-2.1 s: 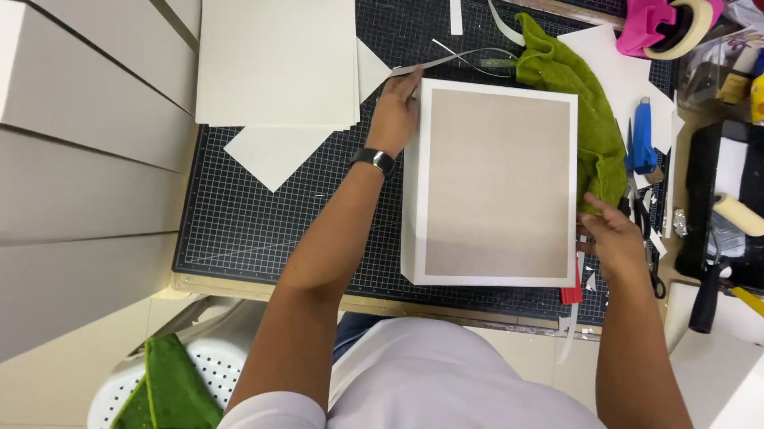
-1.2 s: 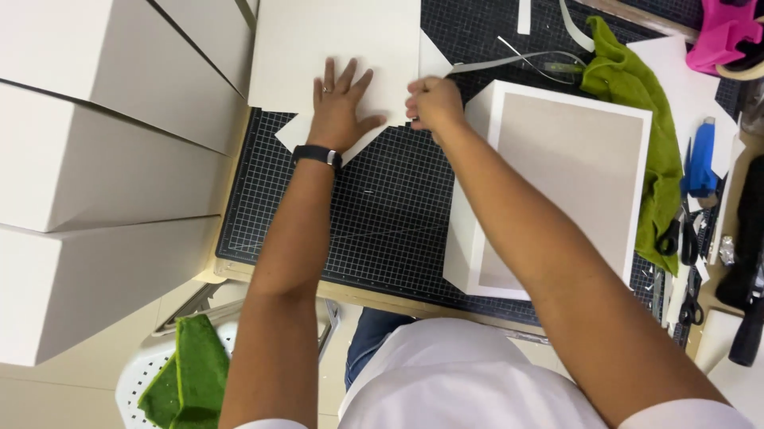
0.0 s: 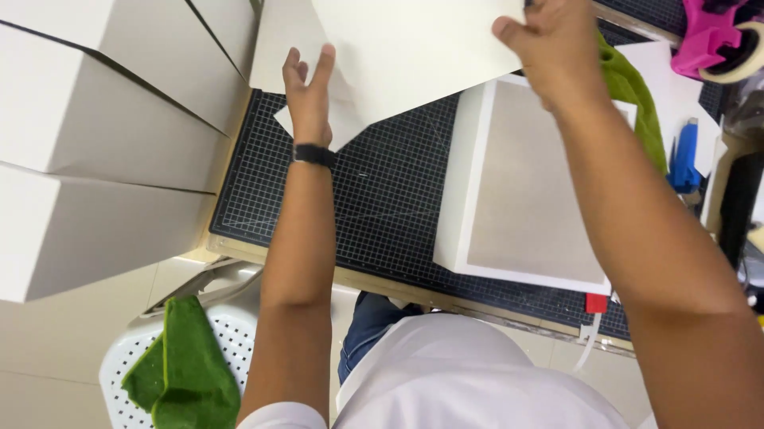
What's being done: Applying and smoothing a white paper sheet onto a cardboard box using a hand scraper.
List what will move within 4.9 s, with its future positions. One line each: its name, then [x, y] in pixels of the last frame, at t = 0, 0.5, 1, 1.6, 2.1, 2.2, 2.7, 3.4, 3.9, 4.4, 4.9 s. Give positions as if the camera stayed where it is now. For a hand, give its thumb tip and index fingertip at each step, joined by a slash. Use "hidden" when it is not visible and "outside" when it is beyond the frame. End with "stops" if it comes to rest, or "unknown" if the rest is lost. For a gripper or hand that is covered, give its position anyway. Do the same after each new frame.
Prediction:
white paper sheet: [412, 42] [631, 193] [610, 245] [585, 237] [581, 238] [583, 239] [581, 240] [581, 240] [577, 236] stops
left hand: [329, 47]/[293, 49] [557, 186]/[550, 149] [530, 247]/[533, 214] [511, 239]/[507, 223] [504, 237]/[502, 227] [505, 237]/[502, 229] [503, 232]/[500, 231] [504, 233]/[499, 233] [500, 229]/[495, 226] stops
right hand: [494, 20]/outside [678, 219]/[690, 211] [659, 287]/[658, 266] [627, 272]/[641, 284] [621, 268]/[634, 276] [622, 268]/[635, 274] [620, 266]/[633, 273] [620, 267]/[631, 271] [619, 268]/[631, 277] [618, 270]/[629, 277] [616, 269]/[626, 272]

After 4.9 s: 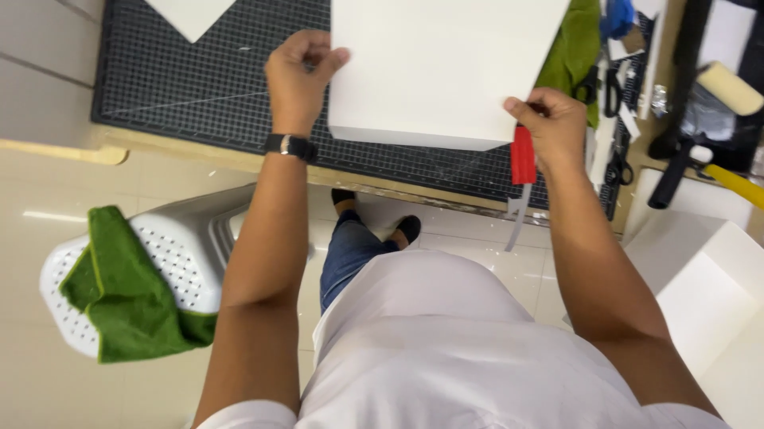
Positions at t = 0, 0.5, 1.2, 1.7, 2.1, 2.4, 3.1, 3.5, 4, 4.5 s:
white paper sheet: [437, 55] [443, 52] [441, 56] [439, 55] [438, 54] [438, 53] [435, 56] [435, 35] [438, 8] [436, 6]
left hand: [345, 52]/[335, 46] [346, 67]/[331, 73] [341, 94]/[327, 102] [341, 93]/[329, 99] [341, 95]/[328, 104] [341, 96]/[328, 102] [342, 101]/[316, 64] [339, 76]/[319, 41] outside outside
right hand: [506, 101]/[517, 102] [508, 102]/[520, 101] [507, 101]/[519, 101] [507, 101]/[518, 106] [506, 101]/[517, 106] [505, 111]/[516, 107] [503, 112]/[518, 94] [505, 108]/[533, 67] [503, 106]/[528, 64] [502, 104]/[526, 63]

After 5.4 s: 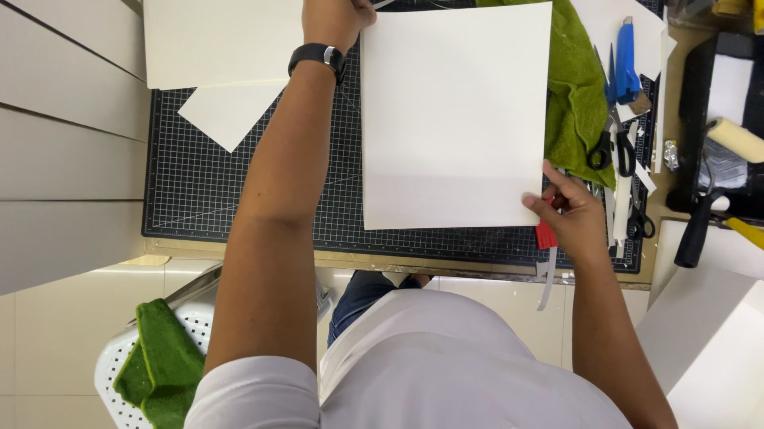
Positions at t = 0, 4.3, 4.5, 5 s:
right hand: [529, 202]/[547, 163] [544, 203]/[551, 187] stops

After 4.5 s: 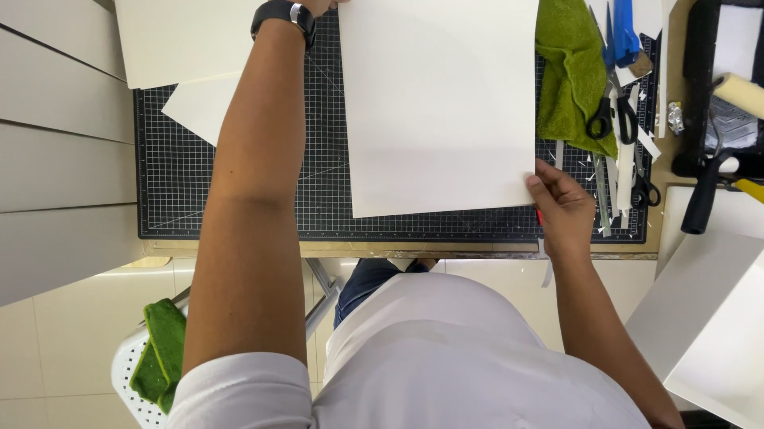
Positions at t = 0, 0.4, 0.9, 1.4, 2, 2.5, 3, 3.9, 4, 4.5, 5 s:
red hand scraper: [540, 216] [543, 205] [546, 194] [548, 190] [570, 186] [475, 128] [436, 145] [373, 186] [340, 214] [383, 207] [515, 183]
right hand: [530, 180]/[537, 163] [530, 183]/[540, 162] [547, 200]/[563, 182] [540, 200]/[563, 178] [567, 193]/[583, 171] [486, 135]/[495, 101] [439, 167]/[438, 137] [387, 210]/[365, 184] [363, 221]/[352, 195] [410, 224]/[407, 194] [500, 199]/[519, 177]

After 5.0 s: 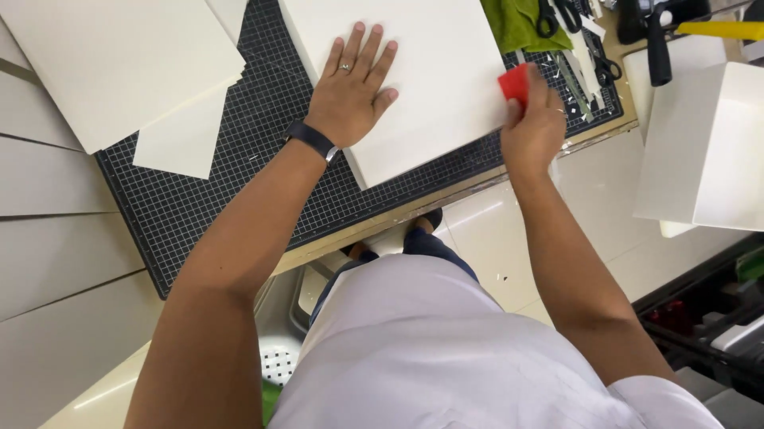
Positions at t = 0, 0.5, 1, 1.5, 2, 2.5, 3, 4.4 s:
red hand scraper: [516, 85] [412, 120] [348, 119] [346, 145] [355, 124] outside outside outside
left hand: [395, 89]/[394, 42] [382, 71]/[379, 25] [350, 28]/outside [351, 29]/outside [418, 200]/[398, 148] [417, 172]/[395, 131] [421, 76]/[385, 43] [431, 26]/outside
right hand: [505, 108]/[515, 79] [434, 143]/[422, 111] [384, 122]/[358, 98] [391, 146]/[346, 133] [376, 110]/[350, 102] outside outside outside

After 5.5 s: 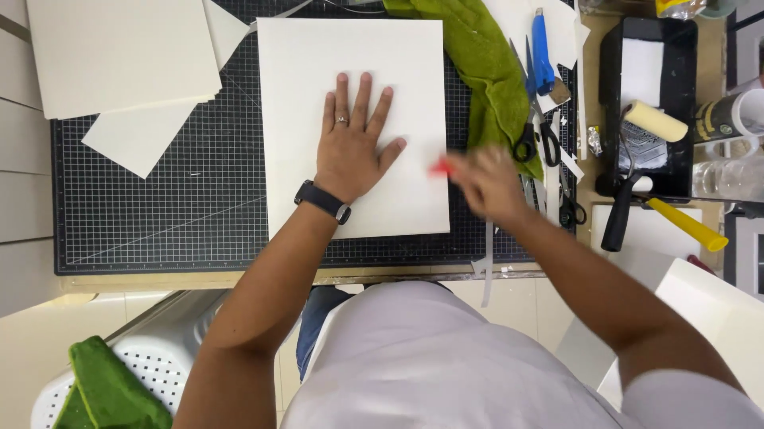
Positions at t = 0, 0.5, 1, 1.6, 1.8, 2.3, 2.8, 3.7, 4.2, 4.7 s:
red hand scraper: [443, 167] [454, 173] [409, 1] outside [342, 9] [304, 24] [257, 11] [319, 6] [353, 189] [416, 121]
left hand: [405, 143]/[390, 90] [410, 145]/[394, 96] [404, 159]/[391, 110] [392, 147]/[372, 97] [392, 145]/[372, 94] [388, 145]/[368, 94] [388, 146]/[367, 98] [341, 145]/[313, 96] [310, 112]/[294, 66] [348, 105]/[323, 56]
right hand: [453, 167]/[438, 155] [453, 180]/[448, 153] [435, 22]/outside [384, 10]/outside [370, 13]/outside [334, 23]/[304, 1] [290, 20]/[259, 6] [349, 25]/outside [371, 183]/[350, 171] [430, 128]/[417, 106]

